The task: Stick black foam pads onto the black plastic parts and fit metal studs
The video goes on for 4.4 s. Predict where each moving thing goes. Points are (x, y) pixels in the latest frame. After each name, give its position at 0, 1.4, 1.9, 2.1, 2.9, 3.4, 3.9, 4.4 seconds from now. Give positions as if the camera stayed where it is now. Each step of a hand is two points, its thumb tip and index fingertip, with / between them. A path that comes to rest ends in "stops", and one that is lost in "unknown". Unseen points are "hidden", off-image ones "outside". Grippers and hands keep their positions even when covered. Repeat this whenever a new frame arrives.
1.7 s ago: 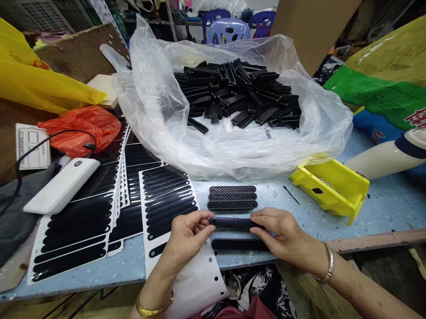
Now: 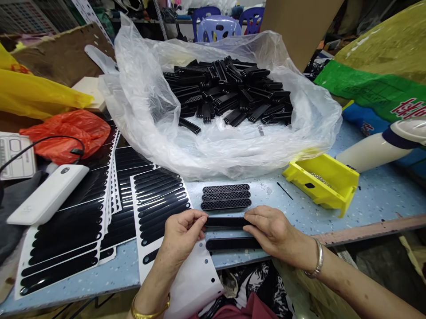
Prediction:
black plastic part with foam pad: (226, 222) (230, 220) (231, 219) (232, 221) (232, 223) (234, 224) (228, 233) (228, 239)
left hand: (209, 216)/(209, 218) (210, 216)/(208, 216) (207, 217)/(206, 219) (215, 216)/(206, 220) (220, 214)/(210, 214) (232, 216)/(215, 217) (209, 216)/(197, 216) (191, 222)/(189, 240)
right hand: (247, 225)/(240, 223) (249, 227)/(242, 217) (261, 219)/(262, 211) (245, 218)/(253, 211) (246, 214)/(245, 215) (245, 213)/(244, 223) (244, 215)/(241, 223) (252, 220)/(250, 229)

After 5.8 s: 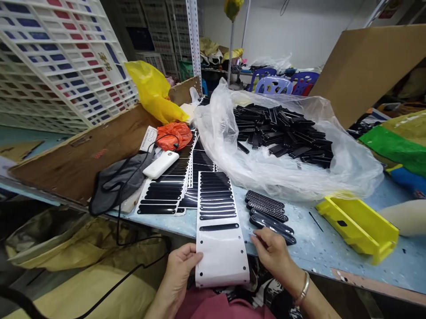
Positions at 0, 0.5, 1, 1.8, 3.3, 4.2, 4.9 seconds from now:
white backing sheet of black pads: (220, 230) (221, 231) (218, 227) (215, 229) (233, 210) stops
black foam pad strip: (219, 227) (222, 235) (217, 239) (283, 225) (305, 227) (288, 207) (262, 210)
left hand: (206, 253)/(204, 253) (205, 236)/(206, 238) (211, 235)/(206, 247) (209, 227)/(203, 235) (256, 211)/(249, 212) (249, 206)/(247, 204) (245, 207)/(248, 204)
right hand: (252, 236)/(249, 242) (213, 247)/(211, 246) (209, 246)/(210, 238) (306, 238)/(299, 230) (316, 240)/(307, 238) (295, 217)/(289, 215) (279, 218)/(275, 217)

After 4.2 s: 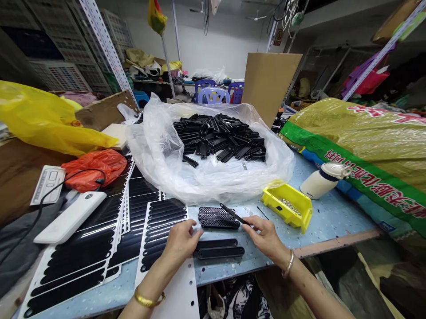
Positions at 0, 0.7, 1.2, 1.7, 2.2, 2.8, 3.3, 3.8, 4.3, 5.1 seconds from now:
black foam pad strip: (236, 217) (216, 229) stops
black lattice plastic part: (219, 225) (217, 232) stops
right hand: (244, 225)/(240, 224) (232, 230)/(229, 231) (230, 231)/(228, 231) stops

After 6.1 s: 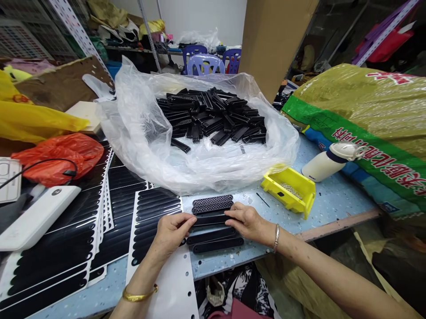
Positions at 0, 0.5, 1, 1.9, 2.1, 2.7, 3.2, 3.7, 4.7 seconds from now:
black foam pad strip: (210, 220) (213, 220) (212, 220) (212, 218) (212, 218) (210, 219) (211, 220) (209, 220) (198, 224)
black lattice plastic part: (210, 222) (213, 221) (212, 222) (212, 220) (212, 220) (210, 221) (211, 222) (209, 222) (198, 225)
left hand: (195, 218)/(196, 220) (196, 218)/(197, 220) (196, 217)/(197, 220) (200, 221)/(199, 218) (202, 224)/(202, 219) (201, 224)/(202, 220) (202, 226)/(204, 222) (202, 225)/(204, 222) (199, 229)/(202, 227)
right hand: (226, 222)/(221, 215) (231, 223)/(232, 217) (230, 213)/(232, 218) (222, 221)/(227, 215) (222, 221)/(227, 216) (223, 209)/(235, 218) (226, 213)/(230, 219) (219, 210)/(226, 222) (200, 220)/(209, 224)

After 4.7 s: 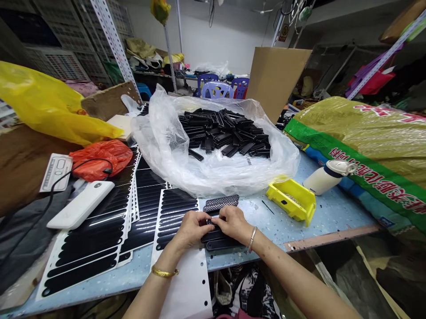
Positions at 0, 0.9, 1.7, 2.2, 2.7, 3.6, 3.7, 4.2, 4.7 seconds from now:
white backing sheet of black pads: (180, 251) (180, 251) (180, 251) (180, 251) (180, 251) (180, 251) (180, 251) (180, 251) (173, 269)
black foam pad strip: (212, 222) (227, 222) (227, 220) (227, 222) (225, 221) (227, 225) stops
black lattice plastic part: (212, 222) (227, 223) (227, 221) (227, 222) (225, 222) (227, 226) stops
left hand: (213, 225)/(215, 225) (215, 217)/(213, 216) (218, 211)/(209, 224) (220, 216)/(206, 222) (210, 216)/(198, 226) (206, 221)/(203, 229) (205, 225)/(206, 225) (155, 240)/(155, 238) (148, 258)/(149, 252)
right hand: (213, 218)/(220, 223) (245, 212)/(247, 224) (244, 218)/(241, 218) (242, 220)/(240, 221) (241, 220)/(241, 222) (247, 216)/(246, 218) (248, 216)/(245, 221) (247, 235)/(243, 239) (194, 294)/(200, 304)

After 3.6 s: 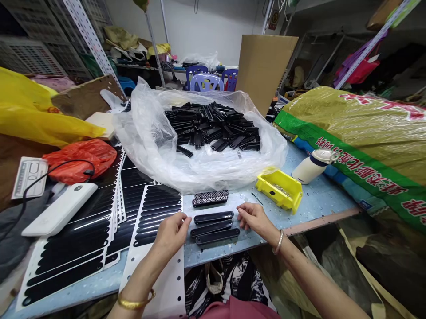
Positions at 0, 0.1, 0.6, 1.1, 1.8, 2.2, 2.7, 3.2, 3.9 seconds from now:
white backing sheet of black pads: (156, 248) (156, 248) (156, 248) (164, 265) (163, 268) (168, 265) (167, 262) (150, 268) (149, 243)
black foam pad strip: (152, 240) (152, 240) (152, 240) (152, 240) (152, 240) (146, 264) (175, 239) (213, 266) (212, 258)
left hand: (193, 218)/(192, 225) (193, 221)/(195, 221) (141, 240)/(141, 238) (132, 259)/(136, 253) (132, 265)/(130, 273) (140, 269)/(139, 280) (122, 268)/(129, 274) (127, 263)/(128, 277) (192, 248)/(186, 244)
right hand: (235, 210)/(235, 212) (236, 209)/(234, 214) (234, 228)/(230, 232) (181, 289)/(190, 297) (177, 285)/(178, 284) (143, 276)/(146, 273) (189, 227)/(192, 226) (229, 254)/(224, 251) (243, 245)/(234, 239)

